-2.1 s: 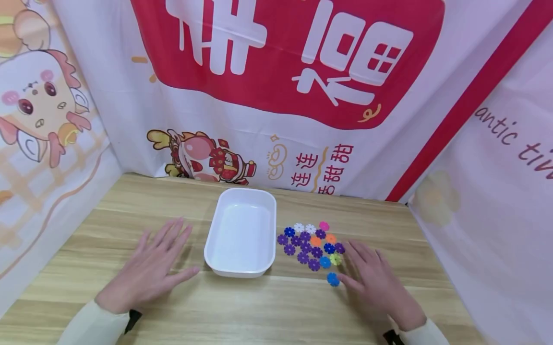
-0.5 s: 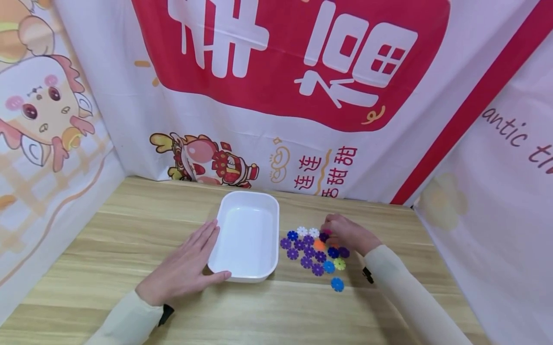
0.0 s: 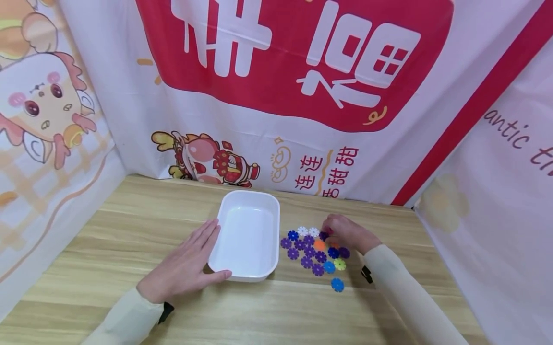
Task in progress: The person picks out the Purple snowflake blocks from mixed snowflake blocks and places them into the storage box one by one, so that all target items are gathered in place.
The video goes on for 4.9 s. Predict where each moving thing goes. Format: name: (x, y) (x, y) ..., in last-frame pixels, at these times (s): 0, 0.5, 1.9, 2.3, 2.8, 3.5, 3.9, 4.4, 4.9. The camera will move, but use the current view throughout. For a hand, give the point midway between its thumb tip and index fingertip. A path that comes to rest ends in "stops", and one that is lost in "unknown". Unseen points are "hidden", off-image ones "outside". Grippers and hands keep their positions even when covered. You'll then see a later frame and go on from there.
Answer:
purple snowflake block: (324, 235) (323, 234) (297, 220) (264, 228) (234, 248) (227, 259) stops
right hand: (319, 239) (317, 237) (292, 216) (261, 224) (232, 244) (224, 253) (225, 246) (263, 219) (281, 227)

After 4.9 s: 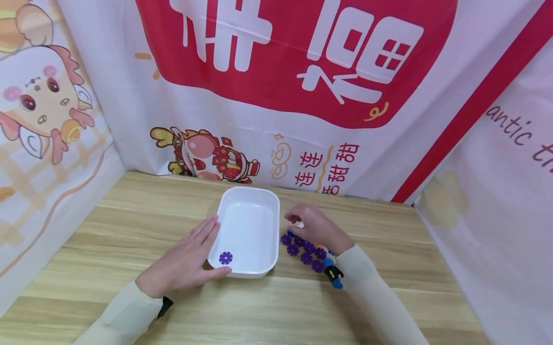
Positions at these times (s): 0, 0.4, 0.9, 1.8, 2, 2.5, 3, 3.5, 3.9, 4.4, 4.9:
purple snowflake block: (286, 240) (286, 240) (284, 238) (285, 221) (277, 218) (238, 222) (229, 236) (228, 242) stops
right hand: (281, 224) (279, 239) (278, 240) (280, 218) (271, 214) (233, 218) (224, 230) (223, 235) (230, 230) (283, 218) (295, 245)

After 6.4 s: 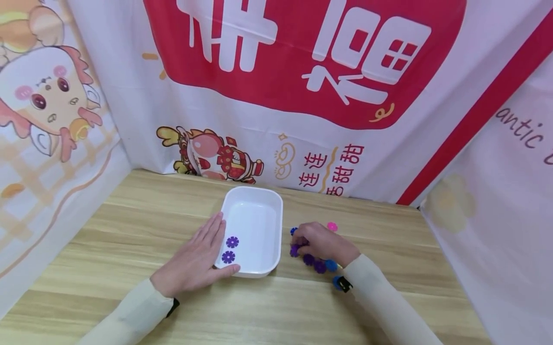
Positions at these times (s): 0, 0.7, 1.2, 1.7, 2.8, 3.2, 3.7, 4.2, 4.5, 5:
purple snowflake block: (296, 249) (295, 236) (278, 218) (245, 221) (236, 228) stops
right hand: (290, 249) (292, 236) (273, 216) (240, 216) (234, 222) (234, 220) (254, 214) (289, 236) (305, 251) (305, 260)

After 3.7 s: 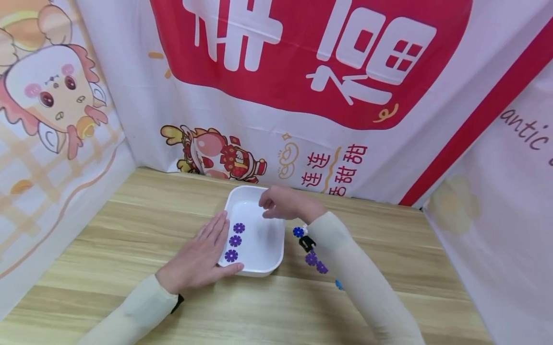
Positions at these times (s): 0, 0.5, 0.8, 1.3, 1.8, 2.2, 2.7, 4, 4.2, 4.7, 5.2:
purple snowflake block: (311, 259) (311, 259) (311, 259) (311, 259) (308, 261) (307, 263) (307, 261) (308, 237) (304, 227) (279, 211) (255, 207)
right hand: (257, 213) (292, 235) (308, 250) (307, 260) (302, 261) (302, 260) (300, 262) (304, 233) (298, 226) (274, 208) (250, 204)

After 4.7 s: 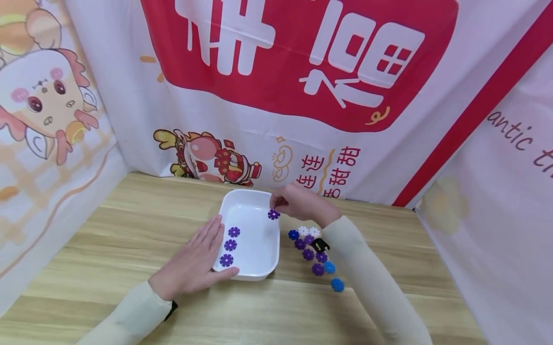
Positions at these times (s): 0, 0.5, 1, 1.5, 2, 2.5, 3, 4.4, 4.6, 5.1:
purple snowflake block: (274, 214) (250, 210) (239, 214) (237, 218) stops
right hand: (269, 211) (245, 208) (235, 209) (235, 213) (234, 213) (245, 206) (286, 223) (311, 270) stops

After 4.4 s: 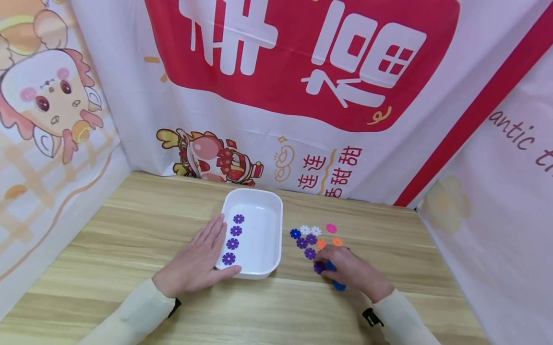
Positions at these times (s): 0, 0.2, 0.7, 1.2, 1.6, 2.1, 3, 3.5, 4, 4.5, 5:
purple snowflake block: (320, 267) (320, 267) (320, 266) (311, 252) (302, 232) (267, 214) (252, 208) (249, 211) stops
right hand: (313, 269) (313, 269) (313, 267) (310, 251) (297, 230) (263, 214) (253, 205) (253, 208) (253, 207) (277, 199) (300, 225)

